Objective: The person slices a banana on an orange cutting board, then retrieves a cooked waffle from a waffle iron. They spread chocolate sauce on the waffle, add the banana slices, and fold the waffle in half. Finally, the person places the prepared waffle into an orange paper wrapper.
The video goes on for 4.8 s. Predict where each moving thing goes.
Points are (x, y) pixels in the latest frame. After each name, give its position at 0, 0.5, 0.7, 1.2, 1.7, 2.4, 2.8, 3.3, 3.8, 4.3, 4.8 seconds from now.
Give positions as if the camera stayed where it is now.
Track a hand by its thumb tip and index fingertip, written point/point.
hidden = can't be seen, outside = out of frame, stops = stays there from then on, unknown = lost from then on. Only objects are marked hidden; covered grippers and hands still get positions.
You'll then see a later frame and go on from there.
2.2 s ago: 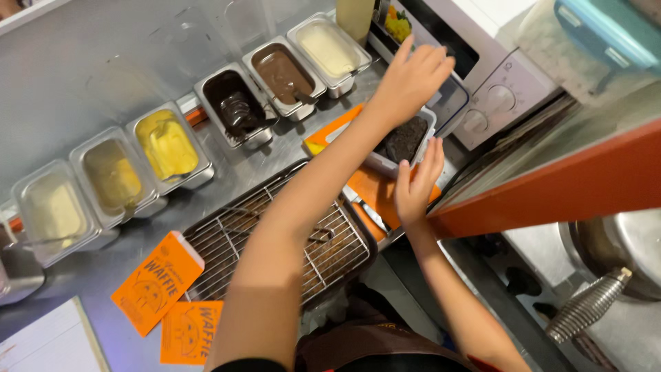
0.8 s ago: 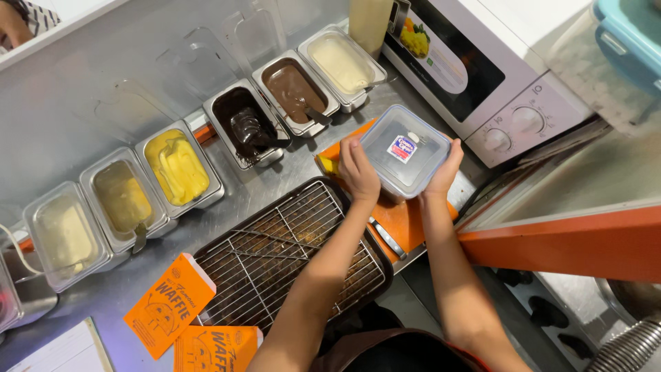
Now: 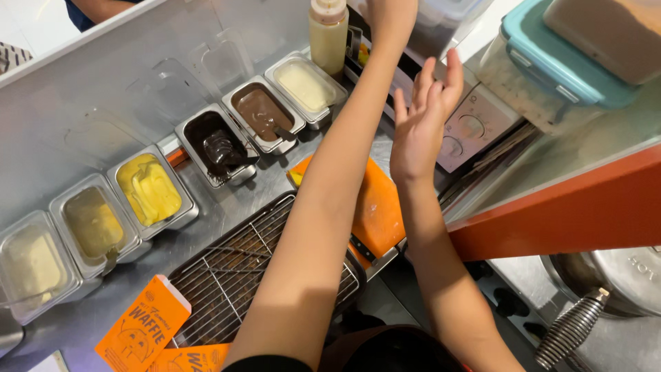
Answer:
black-handled knife: (359, 246) (359, 246) (359, 246) (359, 246) (359, 246) (359, 246) (359, 246) (319, 232) (355, 215) (394, 240) (389, 236)
small banana: (296, 179) (296, 179) (296, 179) (296, 179) (296, 179) (296, 179) (296, 179) (296, 179) (296, 179) (327, 189) (356, 200)
right hand: (439, 86)/(454, 53) (352, 325)/(343, 312) (334, 326)/(337, 296) (324, 335)/(320, 330) (360, 310)/(366, 298) outside outside (330, 247)/(321, 233) (362, 244)/(364, 222) (393, 258)/(388, 248) (385, 256)/(394, 237)

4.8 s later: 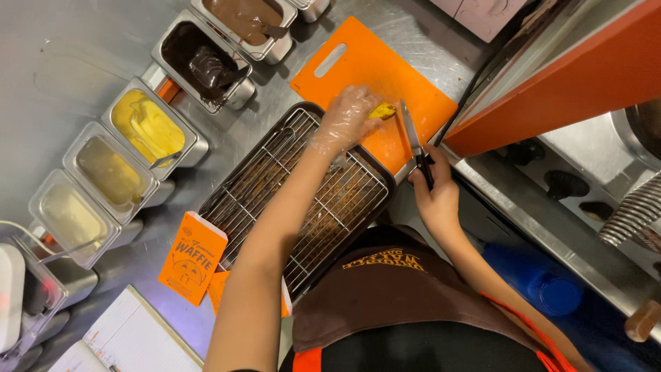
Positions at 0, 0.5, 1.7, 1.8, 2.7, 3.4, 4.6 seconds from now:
black-handled knife: (417, 150) (407, 141) (390, 113) (392, 107) (391, 97) stops
small banana: (378, 112) (378, 111) (348, 113) (363, 115) (392, 128) stops
left hand: (378, 125)/(381, 102) (382, 124)/(386, 101) (340, 109)/(351, 99) (350, 115)/(356, 106) (383, 148)/(386, 134) (375, 141)/(379, 132) (380, 135)/(377, 123)
right hand: (416, 172)/(426, 149) (411, 166)/(414, 140) (384, 135)/(382, 116) (380, 133)/(378, 114) (388, 151)/(404, 128) (387, 151)/(404, 126) (395, 138)/(399, 123)

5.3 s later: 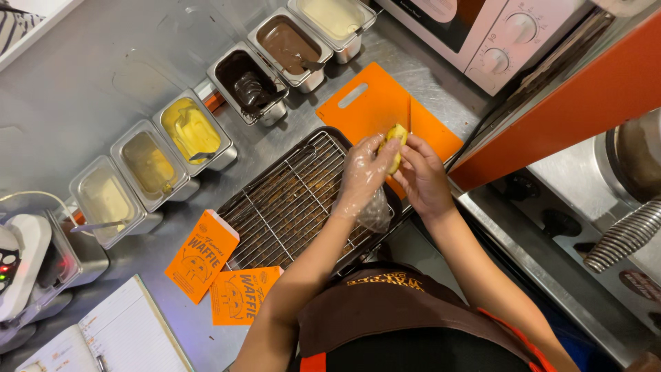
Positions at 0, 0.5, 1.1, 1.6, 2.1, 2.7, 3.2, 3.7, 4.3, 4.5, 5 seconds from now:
black-handled knife: (410, 120) (410, 138) (410, 143) (419, 149) (412, 152) (365, 214) (361, 247) (369, 247) (435, 211) (435, 198) (449, 192)
small banana: (395, 145) (367, 117) (371, 117) (390, 118) (390, 118) (390, 118) (390, 118) (390, 118) (390, 118) (390, 118) (401, 149)
banana peel: (393, 155) (354, 106) (358, 94) (384, 124) (374, 145) outside outside outside hidden hidden hidden
left hand: (390, 140)/(391, 141) (359, 110)/(356, 102) (379, 92)/(365, 89) (377, 123)/(378, 114) (372, 149)/(368, 142) outside outside outside (363, 284)/(353, 289) (385, 159)/(383, 153) (399, 153)/(408, 138)
right hand: (406, 148)/(397, 137) (410, 140)/(413, 127) (404, 161)/(412, 145) (412, 168)/(420, 151) (406, 172)/(412, 157) (366, 206)/(363, 206) (352, 239)/(351, 243) (362, 230)/(358, 235) (438, 221)/(434, 217) (443, 213)/(435, 207) (448, 214)/(453, 192)

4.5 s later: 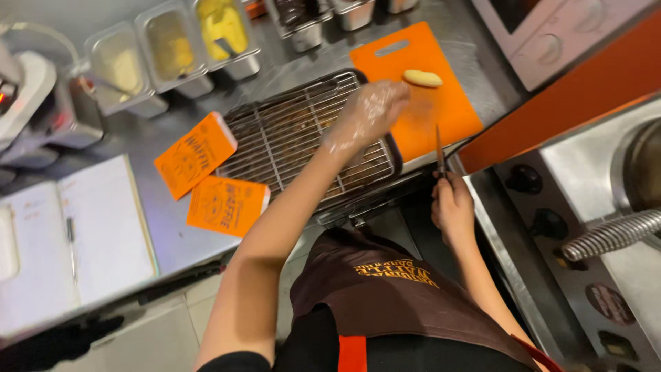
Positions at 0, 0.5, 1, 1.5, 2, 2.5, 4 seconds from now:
black-handled knife: (441, 163) (453, 163) (445, 147) (443, 145) (439, 145) (439, 136) (442, 134)
small banana: (422, 79) (421, 111) (421, 117) stops
left hand: (406, 106)/(405, 101) (417, 114)/(431, 101) (417, 121)/(428, 109) stops
right hand: (442, 182)/(436, 175) (448, 183)/(459, 164) (444, 180)/(449, 149) (443, 178)/(447, 147) (442, 182)/(445, 149) (440, 175)/(445, 142) (444, 174)/(449, 139)

